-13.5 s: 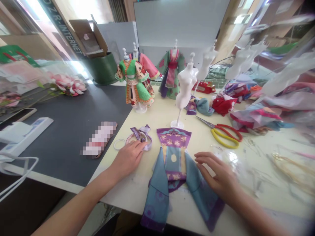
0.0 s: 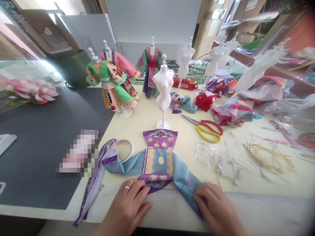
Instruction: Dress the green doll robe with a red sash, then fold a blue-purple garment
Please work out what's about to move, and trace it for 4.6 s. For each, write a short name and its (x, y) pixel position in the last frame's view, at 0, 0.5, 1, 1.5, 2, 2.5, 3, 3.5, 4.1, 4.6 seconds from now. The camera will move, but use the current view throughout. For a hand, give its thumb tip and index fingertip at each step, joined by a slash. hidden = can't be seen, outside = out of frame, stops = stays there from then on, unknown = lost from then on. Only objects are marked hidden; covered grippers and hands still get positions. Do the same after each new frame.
blue and purple doll garment: (159, 164) (160, 172) (160, 172) (159, 173) (162, 171) (169, 171) (172, 173) (165, 164) (174, 181) (170, 182)
clear plastic bags of beads: (216, 159) (216, 159) (216, 159) (216, 159) (216, 159) (216, 159) (216, 159) (219, 159) (234, 140) (227, 142)
left hand: (144, 195)/(149, 189) (138, 219)/(144, 222) (147, 208)/(161, 196) (122, 194)/(130, 186) (152, 200)/(162, 181) (166, 189)/(173, 170) (165, 190)/(172, 169) (213, 185)/(219, 179) (229, 157)/(233, 149) (228, 179)/(224, 164)
right hand: (198, 195)/(197, 202) (223, 182)/(223, 183) (181, 219)/(178, 217) (218, 195)/(224, 175) (236, 186)/(227, 177) (243, 187)/(246, 179) (241, 211)/(237, 214) (238, 220)/(231, 221) (235, 213)/(228, 211) (239, 203)/(240, 206)

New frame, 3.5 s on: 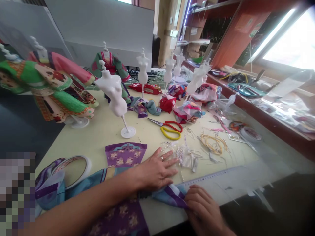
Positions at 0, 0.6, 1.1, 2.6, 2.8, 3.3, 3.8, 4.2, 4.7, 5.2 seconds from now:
blue and purple doll garment: (127, 172) (137, 188) (133, 191) (121, 184) (121, 184) (120, 185) (122, 181) (122, 178) stops
clear plastic bags of beads: (178, 155) (188, 136) (182, 137) stops
left hand: (173, 180)/(179, 172) (186, 151)/(189, 143) (182, 170)/(181, 158) (157, 191)/(163, 188) (158, 194)/(163, 189) (164, 192)/(170, 189) (173, 169)/(176, 153) (170, 171)/(174, 172) (166, 177)/(171, 178) (166, 177)/(171, 179)
right hand: (192, 205)/(185, 209) (190, 199)/(184, 200) (192, 189)/(192, 191) (188, 180)/(181, 167) (189, 184)/(178, 176) (185, 185)/(177, 178) (187, 189)/(177, 184) (192, 174)/(186, 173) (185, 169)/(181, 169) (185, 170)/(181, 170)

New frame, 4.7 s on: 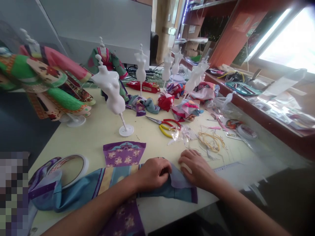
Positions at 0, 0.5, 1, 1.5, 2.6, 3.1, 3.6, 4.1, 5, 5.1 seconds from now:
blue and purple doll garment: (120, 174) (119, 174) (119, 174) (119, 174) (119, 174) (118, 174) (119, 174) (109, 178) (98, 209) (97, 213)
left hand: (165, 174)/(170, 175) (165, 174)/(170, 176) (165, 174)/(169, 176) (165, 174)/(169, 176) (164, 174)/(169, 176) (165, 174)/(169, 176) (165, 173)/(170, 176) (166, 164)/(167, 146) (109, 132)/(113, 130) (101, 133)/(104, 130)
right hand: (183, 166)/(180, 166) (183, 167)/(179, 167) (183, 166)/(178, 165) (179, 162)/(183, 169) (182, 160)/(184, 166) (182, 159)/(184, 163) (181, 159)/(181, 165) (186, 156)/(185, 155) (172, 191)/(167, 188) (173, 192)/(167, 189)

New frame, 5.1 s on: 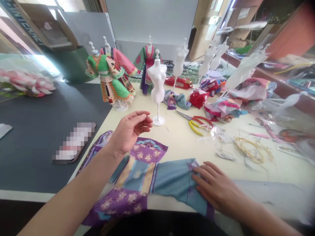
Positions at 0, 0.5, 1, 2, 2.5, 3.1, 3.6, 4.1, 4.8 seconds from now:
blue and purple doll garment: (137, 175) (134, 182) (136, 180) (150, 145) (153, 144) (152, 145) (151, 145) (151, 144) (148, 146)
left hand: (148, 115)/(150, 114) (111, 108)/(113, 106) (113, 140)/(115, 139) (138, 126)/(141, 128) (183, 220)/(181, 197) (172, 203)/(174, 206) (174, 209)/(173, 210) (132, 147)/(133, 141) (112, 133)/(115, 135)
right hand: (199, 184)/(193, 180) (199, 185)/(193, 181) (199, 185)/(191, 180) (201, 186)/(194, 182) (206, 181)/(191, 175) (201, 182)/(191, 178) (200, 182)/(191, 177) (200, 182)/(192, 177) (202, 189)/(194, 190)

